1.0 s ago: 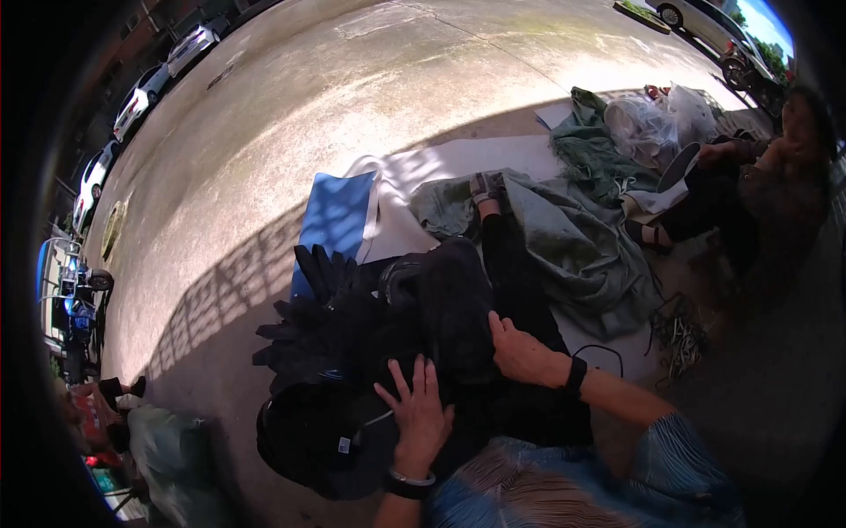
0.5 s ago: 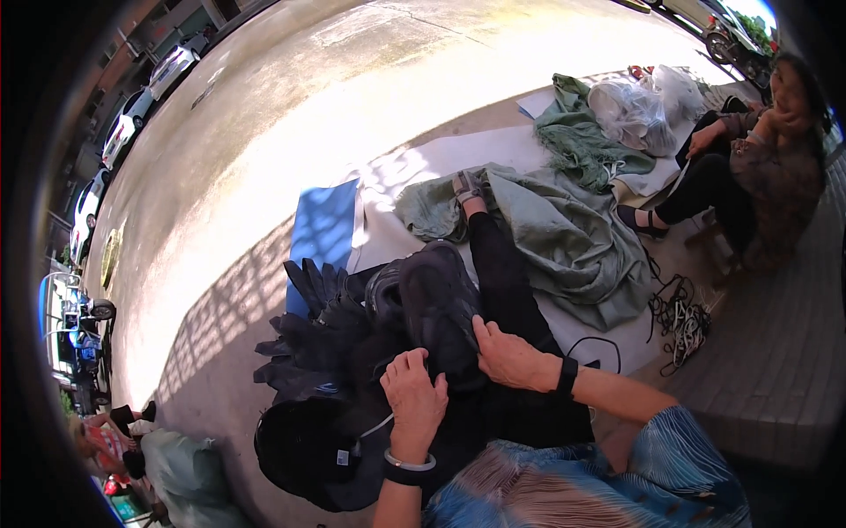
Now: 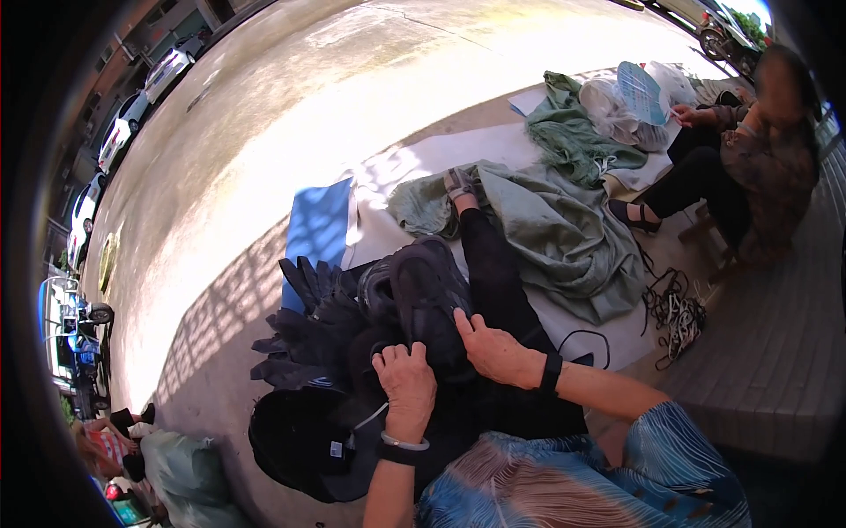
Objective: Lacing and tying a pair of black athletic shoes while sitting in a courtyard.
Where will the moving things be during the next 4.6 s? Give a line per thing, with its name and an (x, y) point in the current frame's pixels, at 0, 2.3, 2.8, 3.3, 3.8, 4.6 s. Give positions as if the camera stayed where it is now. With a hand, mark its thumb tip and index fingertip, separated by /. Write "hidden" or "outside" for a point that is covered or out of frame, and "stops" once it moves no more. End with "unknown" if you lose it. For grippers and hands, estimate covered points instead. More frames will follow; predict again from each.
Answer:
black athletic shoe: (430, 304) (448, 314) (442, 300) (423, 299) stops
black shoelace: (426, 314) (486, 329) (437, 307) (426, 312) (420, 312) (416, 315)
left hand: (418, 362)/(418, 353) (211, 510)/(243, 497) (416, 358)/(403, 356) (392, 344)/(386, 342) (458, 390)/(447, 389) (400, 363)/(411, 363)
right hand: (475, 356)/(466, 316) (718, 213)/(696, 203) (474, 332)/(473, 313) (482, 324)/(472, 313) (427, 357)/(428, 368) (429, 371)/(433, 368)

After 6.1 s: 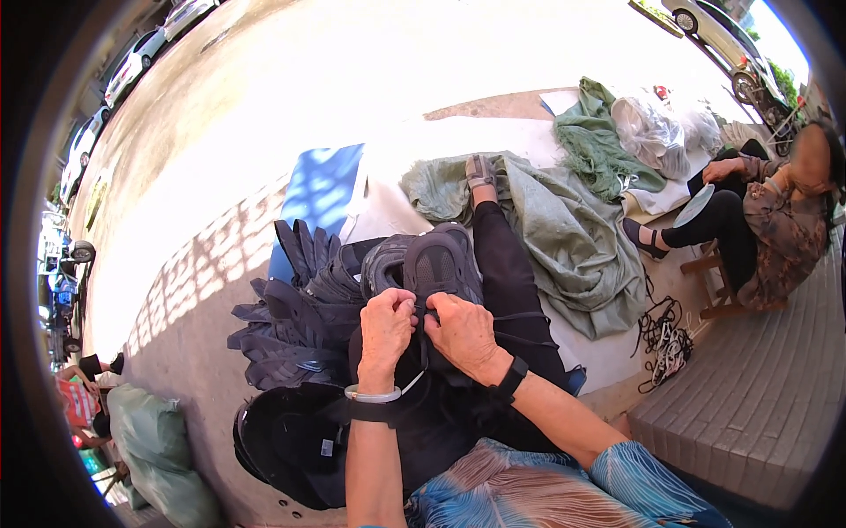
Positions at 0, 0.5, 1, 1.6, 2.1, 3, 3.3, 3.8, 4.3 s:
left hand: (408, 301)/(413, 301) (415, 318)/(408, 302) (417, 330)/(409, 304) (434, 331)/(426, 308) (477, 361)/(471, 364) (442, 404)/(432, 410) stops
right hand: (428, 318)/(433, 305) (427, 315)/(428, 303) (430, 314)/(433, 307) (454, 318)/(457, 317) (495, 360)/(497, 371) (551, 337)/(553, 340) (548, 334)/(552, 336) stops

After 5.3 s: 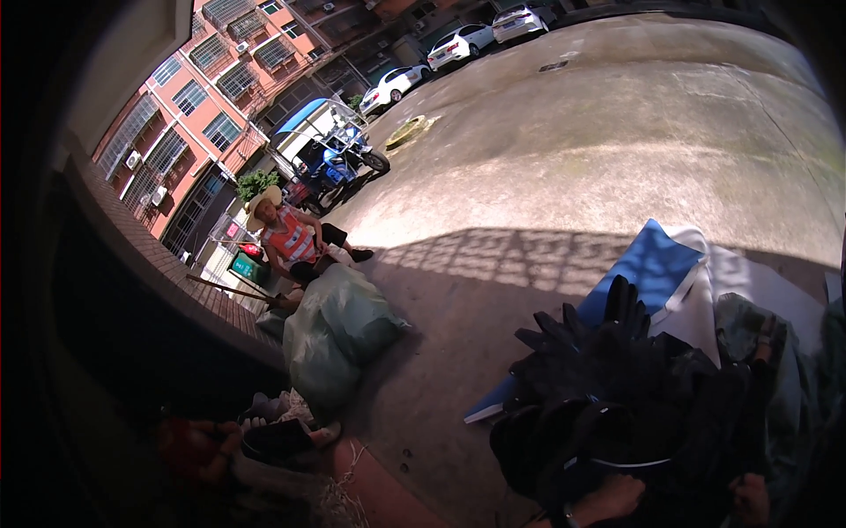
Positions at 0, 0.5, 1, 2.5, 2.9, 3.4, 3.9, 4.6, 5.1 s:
left hand: (635, 498)/(632, 495) (665, 453)/(660, 461) (692, 435)/(690, 449) (685, 447)/(674, 467) (686, 444)/(675, 467) (688, 447)/(682, 462) (689, 446)/(688, 462) (685, 498)/(677, 500) (684, 504)/(677, 510)
right hand: (739, 485)/(736, 490) outside (702, 489)/(714, 470) (707, 462)/(726, 434) (712, 467)/(731, 445) (717, 460)/(721, 458) stops

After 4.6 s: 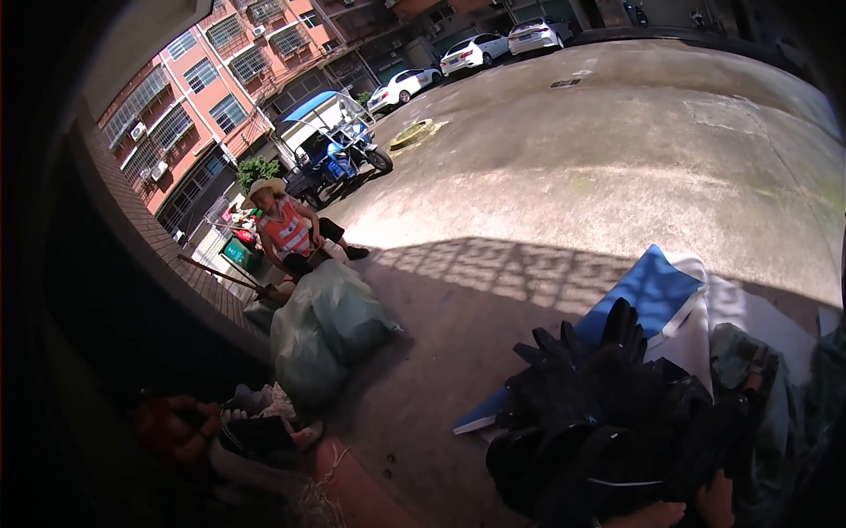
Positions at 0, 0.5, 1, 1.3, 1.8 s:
left hand: (677, 521)/(669, 523) (677, 527)/outside outside (692, 469)/(694, 458) (699, 475)/(696, 478)
right hand: (703, 485)/(710, 482) (705, 484)/(713, 482) (695, 489)/(687, 498) (706, 493)/(697, 501) outside

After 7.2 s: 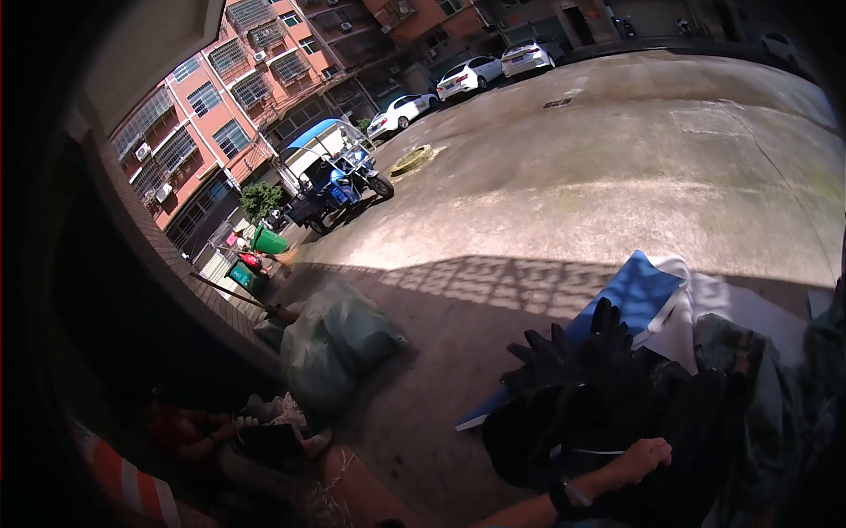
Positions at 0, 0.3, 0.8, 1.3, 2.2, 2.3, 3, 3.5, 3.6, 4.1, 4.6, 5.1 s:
black shoelace: hidden hidden hidden (675, 442) (678, 417) (678, 418) (705, 418) (684, 423) (713, 418) (689, 424) (697, 425) (684, 428)
left hand: (671, 446)/(663, 463) (659, 469)/(649, 482) (650, 496)/(644, 505) (671, 431)/(672, 434) (628, 392)/(635, 406) (625, 389)/(633, 403) (514, 357)/(537, 357) unknown
right hand: (753, 514)/(758, 506) (697, 464)/(689, 469) (669, 447)/(676, 435) (673, 460)/(673, 448) (685, 458)/(695, 458) (676, 462)/(689, 464) (719, 453)/(712, 463) (736, 453)/(740, 453) (731, 446)/(736, 441) (701, 440)/(693, 449) (758, 440)/(745, 454) (750, 462)/(750, 465)

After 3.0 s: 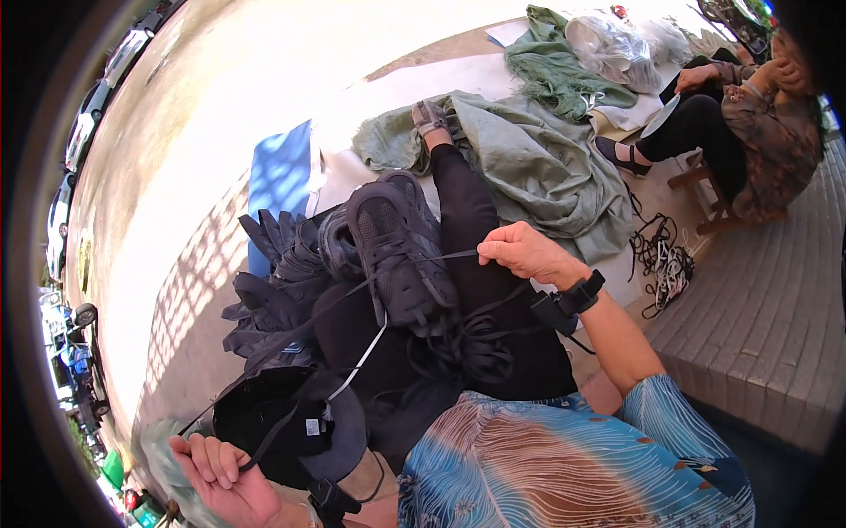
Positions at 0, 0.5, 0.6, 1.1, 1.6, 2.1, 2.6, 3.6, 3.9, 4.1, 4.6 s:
right hand: (478, 253)/(483, 266) (506, 224)/(511, 219) (488, 229)/(489, 218) (431, 273)/(434, 287) (517, 214)/(515, 244) (536, 213)/(541, 214) (433, 316)/(434, 301) (434, 273)/(433, 262) (431, 279)/(431, 263) (425, 276)/(427, 266) (465, 270)/(463, 264)

